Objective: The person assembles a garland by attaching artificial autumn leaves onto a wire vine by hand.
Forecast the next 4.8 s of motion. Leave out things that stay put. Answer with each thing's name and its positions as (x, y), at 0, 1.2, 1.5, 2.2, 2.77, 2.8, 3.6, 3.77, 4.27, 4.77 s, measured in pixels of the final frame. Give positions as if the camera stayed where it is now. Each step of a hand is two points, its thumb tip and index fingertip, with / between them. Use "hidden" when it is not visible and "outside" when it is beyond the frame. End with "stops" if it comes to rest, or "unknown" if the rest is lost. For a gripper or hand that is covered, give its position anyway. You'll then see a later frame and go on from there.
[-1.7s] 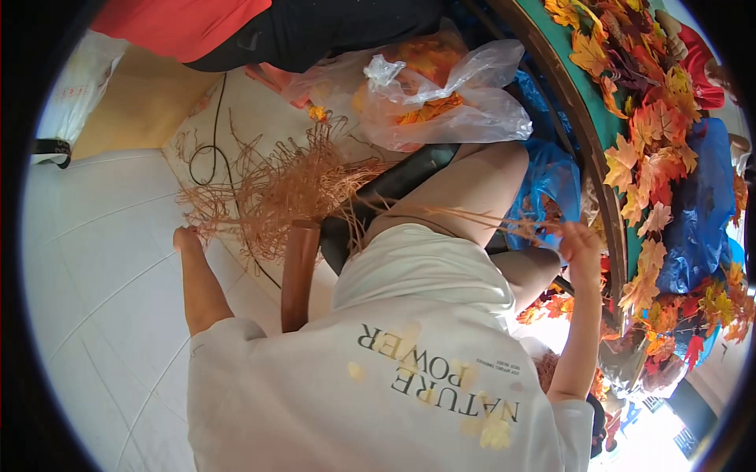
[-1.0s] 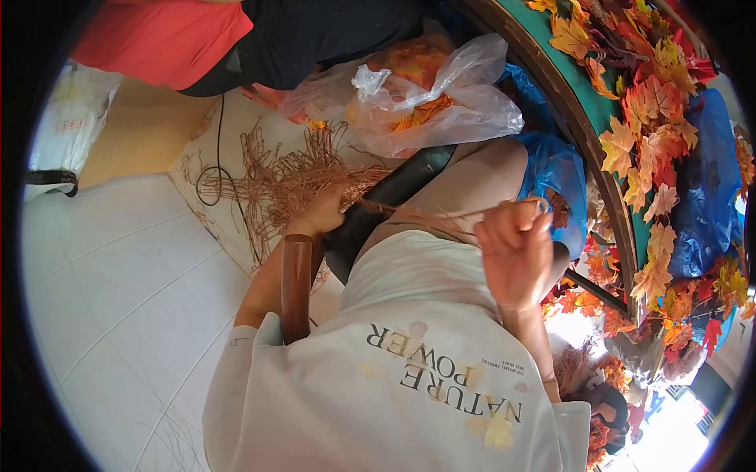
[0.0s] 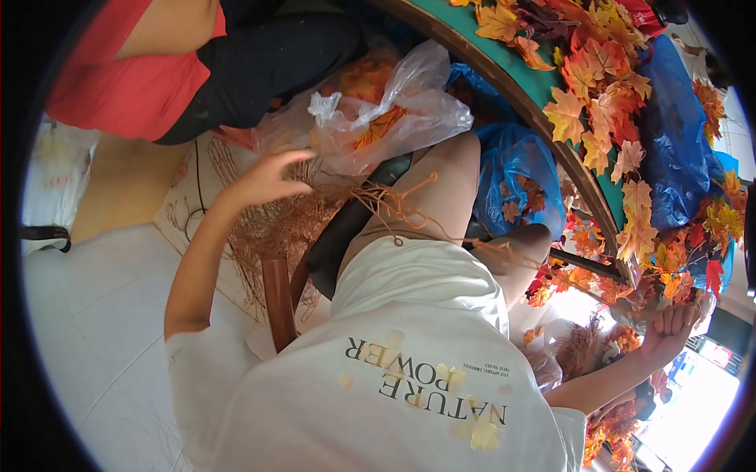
brown wire vine: (496, 250) (473, 278) (469, 283) (453, 244) (421, 252) (413, 251) (382, 231) (387, 230) (490, 287) hidden
tangled bunch of brown wire vines: (283, 224) (246, 139) (240, 122) (151, 205) (231, 215) (226, 225) (239, 252) stops
left hand: (302, 202)/(310, 162) (110, 210)/(113, 221) (87, 165)/(99, 158) unknown
right hand: (694, 311)/(682, 325) (646, 367)/(639, 367) (587, 318)/(587, 322) (336, 267)/(334, 247) (475, 272)/(466, 269) (470, 264)/(461, 260) (409, 241)/(385, 244) (425, 240)/(397, 242) (403, 268)/(387, 263) (643, 248)/(637, 244)

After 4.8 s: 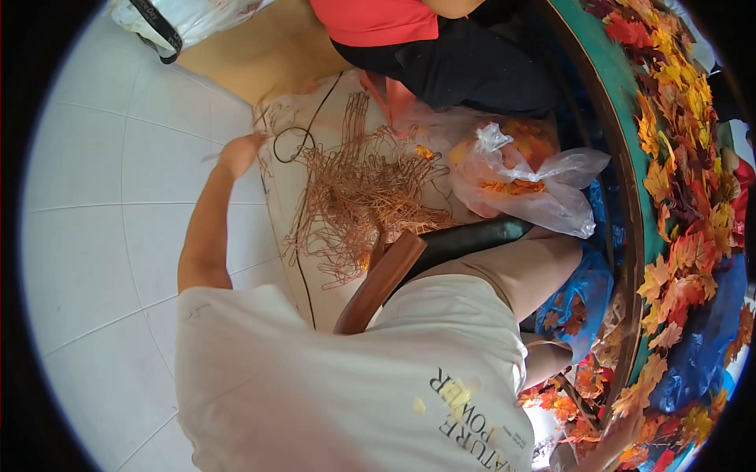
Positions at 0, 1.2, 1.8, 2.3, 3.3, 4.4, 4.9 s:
brown wire vine: hidden (647, 421) (587, 347) (591, 349) (566, 308) (600, 297) (598, 326)
orange maple leaf sprig: hidden hidden hidden hidden hidden (711, 301) (618, 316)
left hand: (265, 138)/(266, 134) (561, 342)/(586, 337) (589, 335)/(565, 363) (578, 306)/(576, 307) (549, 315)/(548, 320) (577, 310)/(583, 306) (605, 326)/(612, 311)
right hand: (634, 408)/(632, 402) outside/(624, 468) (557, 369)/(560, 362) (600, 398)/(603, 382) (603, 282)/(607, 277) (700, 315)/(702, 313) (611, 324)/(612, 319)

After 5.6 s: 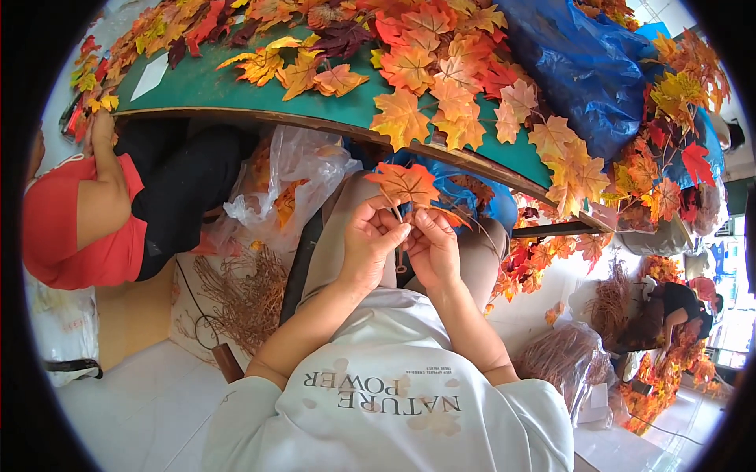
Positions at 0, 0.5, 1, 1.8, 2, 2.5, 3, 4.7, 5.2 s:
brown wire vine: (400, 236) (414, 234) (413, 249) (406, 264) (423, 250) (424, 255) (415, 256) (412, 252) (411, 251)
orange maple leaf sprig: (413, 192) (423, 207) (420, 222) (424, 228) (442, 215) (439, 226) (431, 228) (424, 214) (419, 217)
knotted clear bag of orange leaves: (287, 191) (287, 191) (287, 191) (287, 191) (287, 191) (289, 181) (269, 217) (295, 259) (295, 259)
left hand: (406, 226)/(397, 204) (415, 229)/(409, 206) (413, 240)/(409, 223) (412, 239)/(406, 228) (339, 206)/(290, 159) (265, 194)/(267, 195) (256, 237)/(256, 223) (262, 219)/(256, 207) (308, 215)/(302, 203)
right hand: (423, 214)/(420, 213) (428, 222)/(423, 215) (423, 239)/(417, 235) (417, 247)/(413, 239) (431, 238)/(425, 235) (430, 243)/(425, 242) (425, 243)/(421, 244) (417, 234)/(414, 234) (414, 234)/(409, 232)

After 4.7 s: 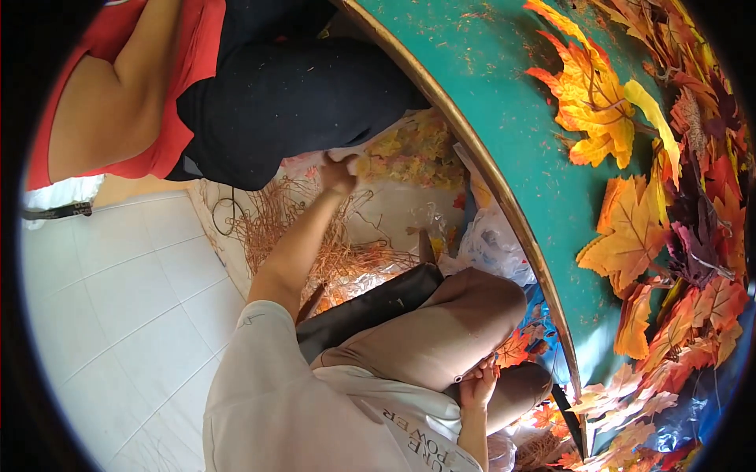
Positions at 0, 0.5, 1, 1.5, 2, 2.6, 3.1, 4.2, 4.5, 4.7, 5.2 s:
brown wire vine: (475, 368) (475, 372) (442, 322) (406, 305) (397, 274) (482, 289) (433, 388) (459, 387) (471, 272) (472, 300) (472, 361)
orange maple leaf sprig: (515, 347) (510, 350) (480, 279) (449, 275) (400, 244) (526, 293) (494, 339) (509, 374) (508, 291) (507, 303) (510, 365)
clear bag of yellow leaves: (402, 153) (393, 176) (407, 211) (390, 215) (394, 207) (409, 221) (411, 223) (412, 280) (410, 228) (396, 229) (410, 239)
bunch of yellow maple leaves: (402, 153) (392, 176) (420, 189) (406, 179) (406, 179) (406, 179) (418, 155) (390, 184) (384, 190) (379, 184) (371, 213)
left hand: (357, 176)/(360, 157) (413, 236)/(416, 213) (422, 341)/(467, 322) (373, 339)/(401, 362) (326, 330)/(329, 345) (408, 219)/(416, 210) (421, 198)/(427, 187) (442, 175)/(445, 159) (401, 197)/(410, 181) (386, 158)/(390, 144) (359, 168)/(360, 134)
right hand: (493, 358)/(491, 354) (491, 359)/(490, 355) (458, 298)/(461, 284) (418, 297)/(424, 281) (405, 255)/(412, 236) (510, 281)/(515, 264) (481, 352)/(481, 328) (485, 366)/(493, 348) (492, 277)/(499, 273) (495, 289)/(509, 278) (496, 363)/(497, 353)

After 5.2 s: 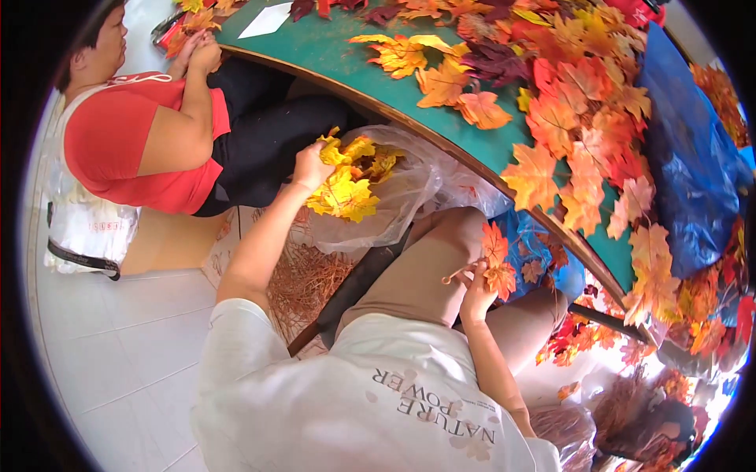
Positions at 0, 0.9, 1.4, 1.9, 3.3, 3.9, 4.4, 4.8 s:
brown wire vine: (463, 271) (467, 274) (492, 276) (488, 275) (514, 294) (503, 288) (507, 269) (508, 266)
orange maple leaf sprig: (496, 262) (497, 271) (512, 275) (509, 276) (468, 317) (462, 333) (465, 325) (488, 317)
bunch of yellow maple leaves: (346, 179) (312, 111) (599, 51) (532, 73) (540, 68) stops
yellow maple leaf sprig: hidden hidden hidden hidden hidden (516, 125) (563, 100) (691, 222)
left hand: (334, 162)/(329, 142) (276, 53)/(270, 11) outside (508, 39)/(528, 29) (486, 295)/(500, 298) (476, 308)/(479, 300) (473, 299)/(481, 289) (490, 295)/(499, 281)
right hand: (483, 263)/(481, 258) (486, 268)/(483, 264) (502, 273)/(493, 274) (500, 271)/(495, 269) (479, 321)/(485, 310) (539, 169)/(532, 146) (591, 89)/(586, 87) (672, 210)/(673, 206)

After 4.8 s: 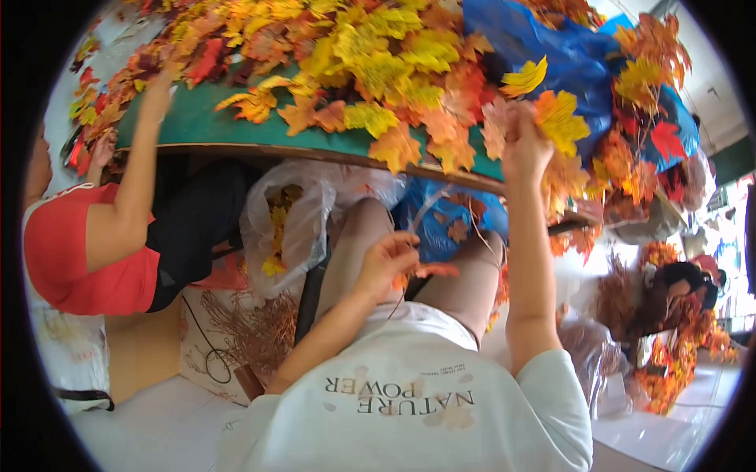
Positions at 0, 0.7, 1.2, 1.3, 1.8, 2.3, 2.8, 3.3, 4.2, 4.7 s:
brown wire vine: (416, 224) (430, 275) (428, 275) (427, 276) (426, 276) (425, 277) (422, 277) (429, 281) (430, 275) (424, 275)
orange maple leaf sprig: (423, 273) (437, 277) (435, 277) (434, 277) (434, 277) (431, 278) (430, 279) (436, 294) (436, 289) (430, 300)
yellow maple leaf sprig: (547, 104) (468, 224) (462, 221) (461, 222) (460, 222) (454, 225) (445, 225) (475, 237) (467, 241) (452, 245)
left hand: (414, 254)/(415, 239) (442, 253)/(440, 232) (439, 253)/(437, 233) (438, 253)/(436, 233) (439, 254)/(436, 233) (437, 254)/(434, 234) (434, 254)/(430, 235) (442, 266)/(442, 244) (444, 262)/(443, 238) (437, 269)/(439, 246)
right hand: (524, 106)/(525, 103) (454, 243)/(455, 237) (451, 245)/(453, 238) (451, 245)/(453, 238) (449, 247)/(452, 240) (448, 247)/(451, 242) (445, 248)/(444, 245) (459, 253)/(459, 251) (445, 258)/(451, 255) (438, 263)/(441, 257)

